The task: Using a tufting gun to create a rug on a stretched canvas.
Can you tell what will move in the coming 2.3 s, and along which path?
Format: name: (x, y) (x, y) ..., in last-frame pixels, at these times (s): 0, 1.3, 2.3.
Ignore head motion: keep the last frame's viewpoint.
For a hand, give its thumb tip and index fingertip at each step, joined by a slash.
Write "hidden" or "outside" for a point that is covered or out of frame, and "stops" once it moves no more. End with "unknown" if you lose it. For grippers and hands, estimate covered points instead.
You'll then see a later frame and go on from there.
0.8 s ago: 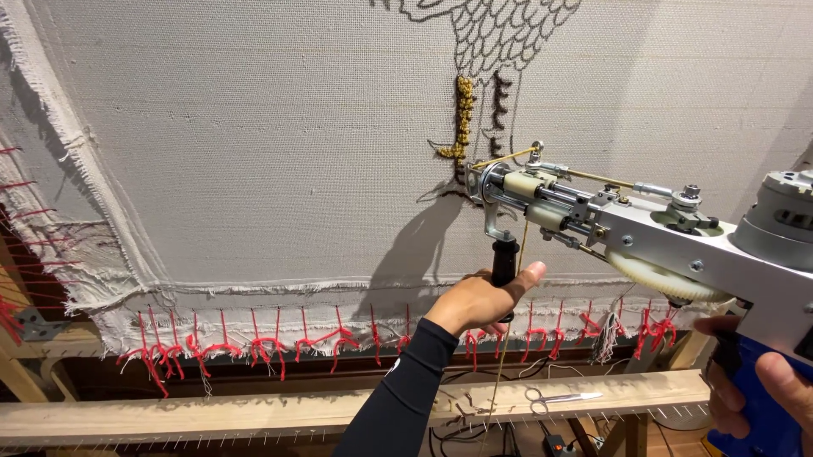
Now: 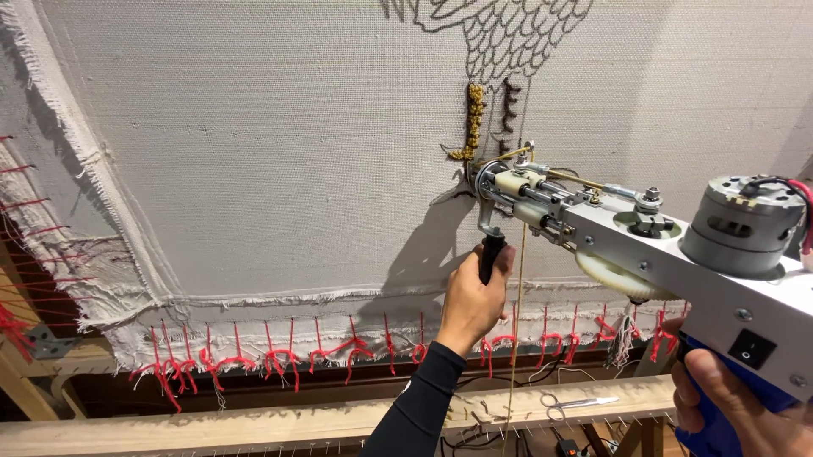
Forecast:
silver and blue tufting gun: (661, 264) (656, 253) (706, 237)
left hand: (510, 252)/(508, 262) (499, 240)/(495, 257) (575, 290)/(574, 297)
right hand: (693, 351)/(691, 336) (685, 348)/(674, 337) (807, 350)/(756, 354)

